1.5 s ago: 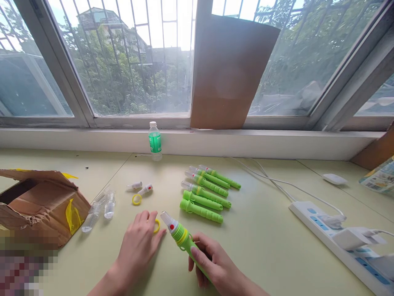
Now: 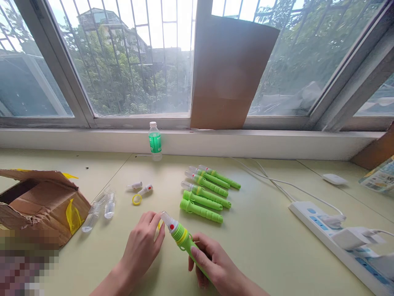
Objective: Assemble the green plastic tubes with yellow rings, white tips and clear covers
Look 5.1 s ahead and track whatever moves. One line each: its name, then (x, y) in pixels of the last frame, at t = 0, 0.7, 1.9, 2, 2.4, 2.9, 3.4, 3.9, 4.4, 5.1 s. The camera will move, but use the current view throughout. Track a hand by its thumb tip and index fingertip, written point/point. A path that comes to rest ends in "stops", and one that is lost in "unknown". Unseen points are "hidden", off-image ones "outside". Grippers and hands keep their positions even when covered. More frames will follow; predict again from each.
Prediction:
left hand: (161, 226)/(164, 224) (165, 227)/(166, 231) (162, 225)/(164, 230) (162, 226)/(166, 227) (161, 226)/(164, 227) (160, 226)/(162, 232) (159, 226)/(160, 232) (159, 224)/(163, 224) (156, 225)/(160, 230) (157, 225)/(159, 230)

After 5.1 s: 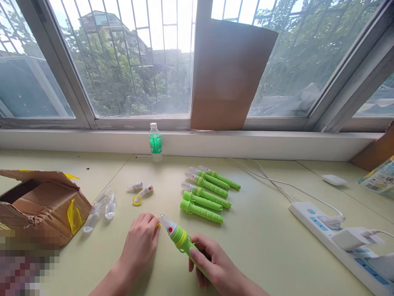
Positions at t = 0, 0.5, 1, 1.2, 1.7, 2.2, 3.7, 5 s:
left hand: (157, 226)/(159, 231) (156, 226)/(158, 233) (158, 225)/(163, 226) (160, 226)/(163, 229) (157, 228)/(159, 234) (155, 227)/(156, 237) (154, 224)/(159, 213) (153, 225)/(158, 218)

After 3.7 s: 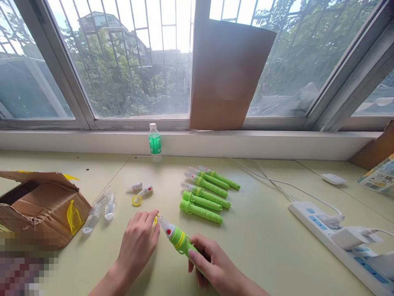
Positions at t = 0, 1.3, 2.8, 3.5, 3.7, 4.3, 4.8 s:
yellow plastic ring: (156, 220) (155, 221) (148, 214) stops
clear plastic cover: (110, 207) (110, 207) (110, 207) (110, 207) (110, 207) (113, 203) (113, 200)
left hand: (154, 224)/(158, 213) (153, 225)/(157, 218) (151, 222)/(152, 208) (141, 213)/(131, 202) (140, 212)/(131, 202) (133, 209)/(122, 221) (126, 207)/(123, 206)

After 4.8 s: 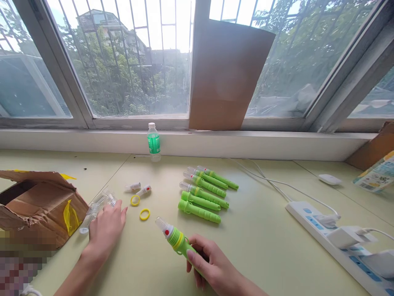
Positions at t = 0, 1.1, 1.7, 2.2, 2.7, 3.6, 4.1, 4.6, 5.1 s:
green tube with white tip and yellow ring: (185, 247) (186, 248) (183, 255) (190, 234) (194, 223) (194, 224) (196, 220) (196, 220) (195, 223)
clear plastic cover: (110, 200) (142, 212) (157, 237) (162, 226) (167, 224) (172, 219) (173, 215) stops
left hand: (124, 207)/(120, 206) (126, 205)/(138, 205) (159, 224)/(156, 236) (166, 224)/(166, 224) (172, 223)/(168, 224) (176, 208)/(174, 217) (181, 215)/(179, 213) (181, 220)/(180, 212) (182, 222)/(180, 214)
right hand: (186, 251)/(184, 257) (186, 251)/(184, 257) (185, 275)/(181, 259) (196, 248)/(188, 237) (202, 228)/(203, 216) (204, 229)/(202, 225) (203, 227)/(203, 215) (207, 226)/(203, 218) (205, 232)/(201, 220)

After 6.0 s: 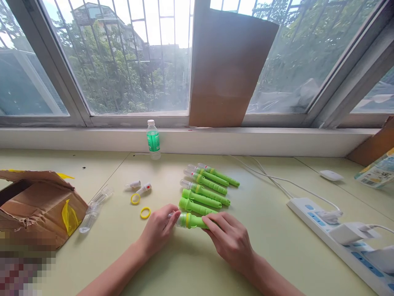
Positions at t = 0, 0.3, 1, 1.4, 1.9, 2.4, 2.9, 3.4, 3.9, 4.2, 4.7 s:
green tube with white tip and yellow ring: (197, 221) (197, 219) (195, 225) (195, 226) (197, 225) (197, 225) (198, 226) (198, 226) (202, 229) (196, 231) (197, 233)
clear plastic cover: (176, 218) (177, 215) (175, 227) (176, 226) (178, 226) (175, 224) (178, 228) (175, 225) (184, 229) (172, 233) (175, 234)
left hand: (179, 213)/(180, 218) (184, 222)/(182, 213) (183, 233)/(182, 226) (181, 237)/(183, 228) (177, 227)/(182, 219) (182, 233)/(182, 223) (181, 231)/(183, 221) (186, 234)/(186, 228) (181, 233)/(188, 222) (185, 250)/(174, 240) (181, 244)/(178, 237)
right hand: (208, 226)/(202, 221) (208, 224)/(204, 217) (211, 229)/(200, 225) (205, 231)/(199, 222) (205, 228)/(199, 222) (206, 231)/(200, 221) (206, 231)/(198, 224) (214, 230)/(200, 222) (206, 235)/(203, 235) (209, 232)/(196, 225) (203, 236)/(197, 228)

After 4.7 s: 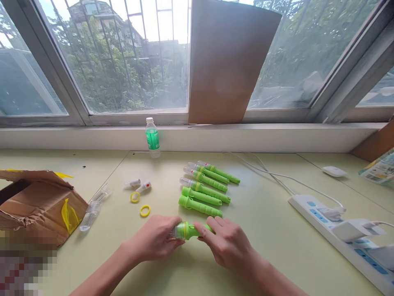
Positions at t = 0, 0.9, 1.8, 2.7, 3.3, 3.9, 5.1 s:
green tube with white tip and yellow ring: (196, 230) (197, 230) (196, 229) (201, 219) (214, 206) (206, 198) (207, 197)
clear plastic cover: (174, 232) (174, 233) (173, 230) (182, 216) (193, 190) (187, 186) (186, 193)
green plastic tube: (200, 207) (200, 207) (200, 207) (200, 207) (197, 214) (200, 224) (195, 228)
green plastic tube: (202, 197) (202, 197) (202, 197) (202, 197) (202, 197) (202, 197) (197, 211)
left hand: (181, 241)/(178, 234) (184, 244)/(187, 239) (182, 242)/(186, 233) (178, 222)/(184, 205) (180, 222)/(180, 196) (181, 225)/(185, 203) (181, 229)/(184, 219)
right hand: (202, 234)/(197, 226) (211, 232)/(196, 226) (208, 228)/(194, 223) (207, 221)/(206, 217) (215, 212)/(213, 205) (218, 207)/(213, 197) (210, 217)/(209, 216)

